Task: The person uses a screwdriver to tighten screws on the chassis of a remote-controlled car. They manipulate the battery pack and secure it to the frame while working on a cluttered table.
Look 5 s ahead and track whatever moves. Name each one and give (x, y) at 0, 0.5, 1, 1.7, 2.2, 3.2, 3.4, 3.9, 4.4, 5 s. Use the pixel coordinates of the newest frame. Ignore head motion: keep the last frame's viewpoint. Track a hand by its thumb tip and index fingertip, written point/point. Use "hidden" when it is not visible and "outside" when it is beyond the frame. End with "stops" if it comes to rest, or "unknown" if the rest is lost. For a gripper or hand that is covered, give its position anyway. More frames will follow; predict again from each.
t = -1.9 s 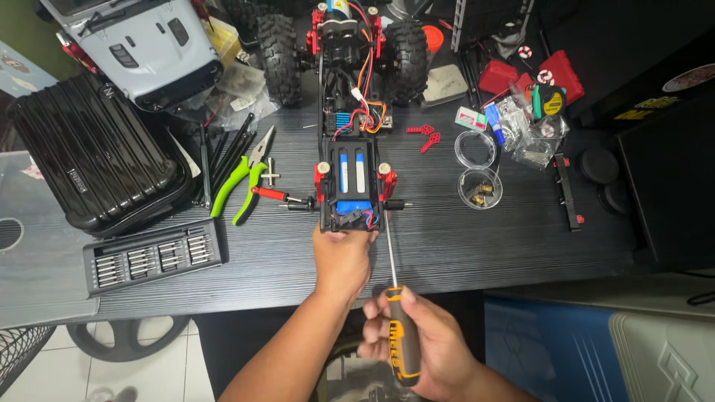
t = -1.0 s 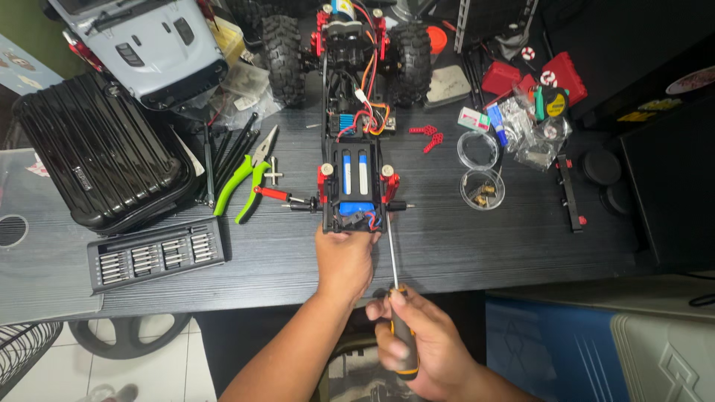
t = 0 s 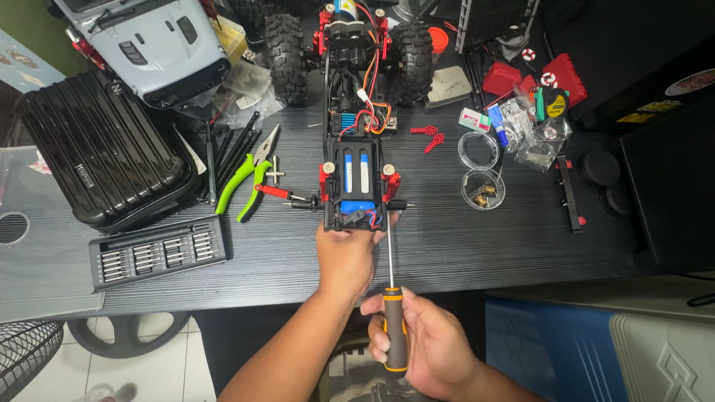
orange and grey screwdriver: (393, 307) (396, 308) (396, 304) (423, 300) (408, 232) (408, 230) (409, 230) stops
right hand: (404, 295)/(368, 309) (403, 295)/(383, 305) (395, 286)/(384, 290) (402, 290)/(392, 291) (389, 210)/(382, 221) (390, 220)/(382, 215) (394, 215)/(385, 218) (390, 212)/(385, 215) (391, 214)/(381, 210) (386, 217)/(384, 215)

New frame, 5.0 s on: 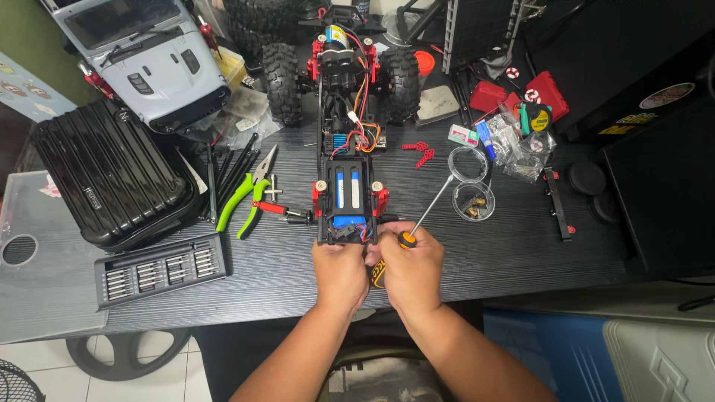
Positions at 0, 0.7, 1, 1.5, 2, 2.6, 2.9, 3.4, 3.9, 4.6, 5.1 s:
orange and grey screwdriver: (408, 239) (425, 192) (429, 188) (427, 185) (429, 195) stops
small red shock absorber: (381, 202) (368, 203) (370, 204) (364, 209) (362, 206) (369, 208) (374, 208) (370, 205) (375, 212) stops
left hand: (368, 229)/(366, 229) (361, 220)/(350, 208) (365, 224)/(358, 213) (354, 230)/(353, 211) (353, 225)/(348, 210) (360, 250)/(367, 247) (363, 239)/(373, 231) (364, 240)/(370, 229) (371, 247)/(379, 239) (285, 212)/(296, 219) (309, 140)/(310, 140)
right hand: (383, 231)/(381, 229) (410, 193)/(411, 198) (409, 194)/(412, 197) (427, 208)/(432, 178) (376, 229)/(383, 192) (373, 225)/(369, 210) (374, 231)/(373, 206) (371, 227)/(377, 198) (392, 237)/(398, 208) (398, 231)/(404, 206) (406, 226)/(411, 201)

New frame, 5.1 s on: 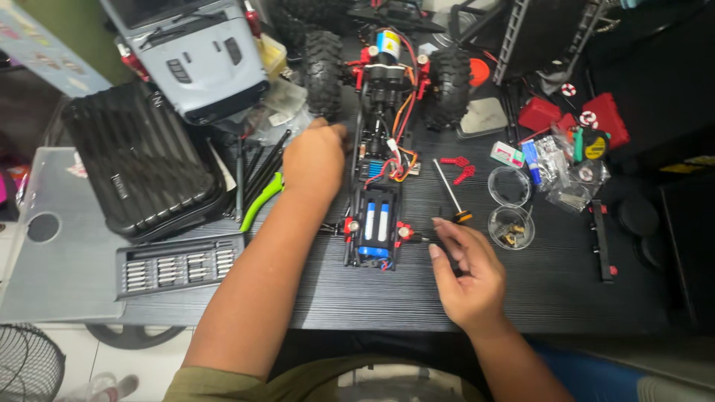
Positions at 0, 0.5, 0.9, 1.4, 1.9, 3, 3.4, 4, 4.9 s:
orange and grey screwdriver: (463, 217) (463, 217) (463, 217) (463, 217) (463, 217) (463, 217) (463, 217) (468, 220) (489, 241)
small thin metal pin: hidden hidden (442, 276) (445, 237) (439, 235) (451, 237) (562, 221) (578, 219) (578, 219)
left hand: (341, 145)/(342, 144) (326, 165)/(323, 168) (417, 289)/(428, 266) (413, 257)/(409, 226) (409, 242)/(404, 223) (409, 242)/(404, 223) (417, 295)/(408, 282) (421, 275)/(401, 249) (420, 240)/(418, 226)
right hand: (435, 250)/(444, 225) (459, 251)/(466, 230) (431, 287)/(430, 275) (446, 247)/(446, 242) (437, 245)/(437, 244) (443, 248)/(446, 240) (564, 230)/(568, 234) (459, 235)/(480, 226) (499, 263)/(504, 240)

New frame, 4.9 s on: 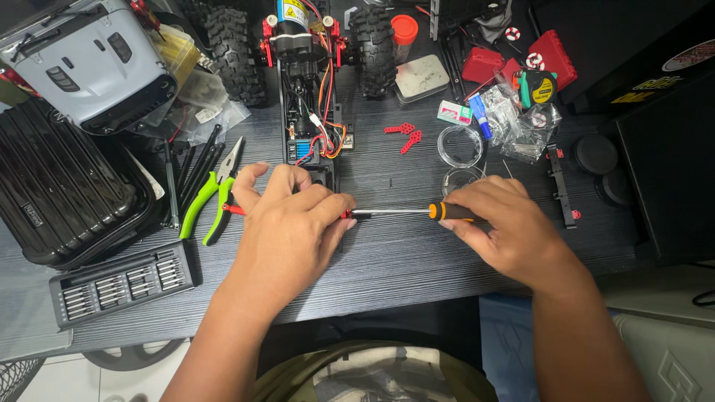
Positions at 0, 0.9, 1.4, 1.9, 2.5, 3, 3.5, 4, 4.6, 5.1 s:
orange and grey screwdriver: (438, 211) (441, 207) (436, 209) (432, 212) (431, 212) (431, 215) (395, 217) (396, 213) (385, 213) (371, 216)
right hand: (447, 232)/(449, 208) (450, 221)/(450, 192) (442, 225)/(443, 199) (437, 229)/(438, 201) (436, 231)/(433, 201) (427, 232)/(430, 200) (403, 228)/(402, 218) (396, 219)/(411, 210) (389, 218)/(401, 212) (378, 226)/(381, 217)

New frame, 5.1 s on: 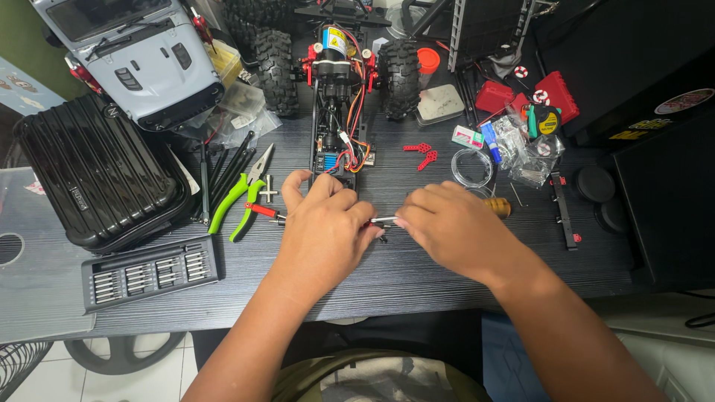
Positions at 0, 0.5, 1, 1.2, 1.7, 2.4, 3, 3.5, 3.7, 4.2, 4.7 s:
orange and grey screwdriver: (395, 219) (494, 224) (495, 217) (490, 217) (498, 213) (499, 220) (495, 218) (391, 219) (388, 225) (390, 229) (410, 203)
left hand: (379, 234)/(368, 221) (379, 234)/(365, 221) (378, 236)/(365, 221) (379, 235)/(365, 220) (378, 226)/(372, 220) (381, 232)/(367, 220) (379, 237)/(366, 220) (378, 237)/(367, 212) (378, 238)/(365, 215) (379, 232)/(364, 220) (387, 240)/(371, 201)
right hand: (400, 229)/(404, 221) (391, 234)/(405, 226) (399, 232)/(397, 224) (397, 234)/(400, 227) (405, 228)/(412, 217) (401, 230)/(410, 222) (407, 228)/(409, 227) (384, 227)/(380, 212) (382, 233)/(374, 218) (381, 237)/(378, 222) (397, 212)/(396, 191)

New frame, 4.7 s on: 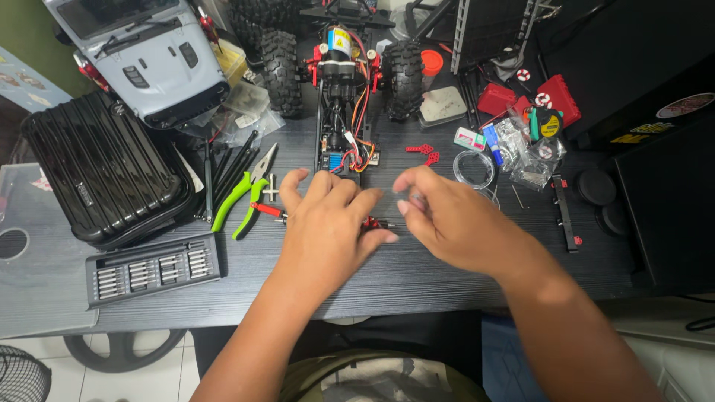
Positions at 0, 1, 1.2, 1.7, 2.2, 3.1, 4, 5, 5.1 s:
orange and grey screwdriver: (416, 201) (472, 223) (474, 229) (461, 228) (459, 226) (458, 224) (460, 229) (459, 216) (458, 217)
small red shock absorber: (371, 223) (380, 223) (380, 223) (385, 225) (383, 226) (380, 224) (380, 225) (435, 212) (436, 211)
left hand: (393, 238)/(377, 198) (392, 242)/(389, 208) (378, 241)/(374, 215) (386, 234)/(379, 219) (384, 234)/(380, 219) (380, 233)/(377, 221) (387, 239)/(377, 226) (429, 209)/(408, 197) (429, 210)/(416, 197)
right hand: (403, 210)/(402, 189) (478, 242)/(471, 222) (483, 245)/(474, 223) (468, 244)/(462, 222) (463, 243)/(460, 211) (455, 243)/(463, 217) (452, 247)/(464, 213) (437, 221)/(439, 211) (436, 221)/(437, 215)

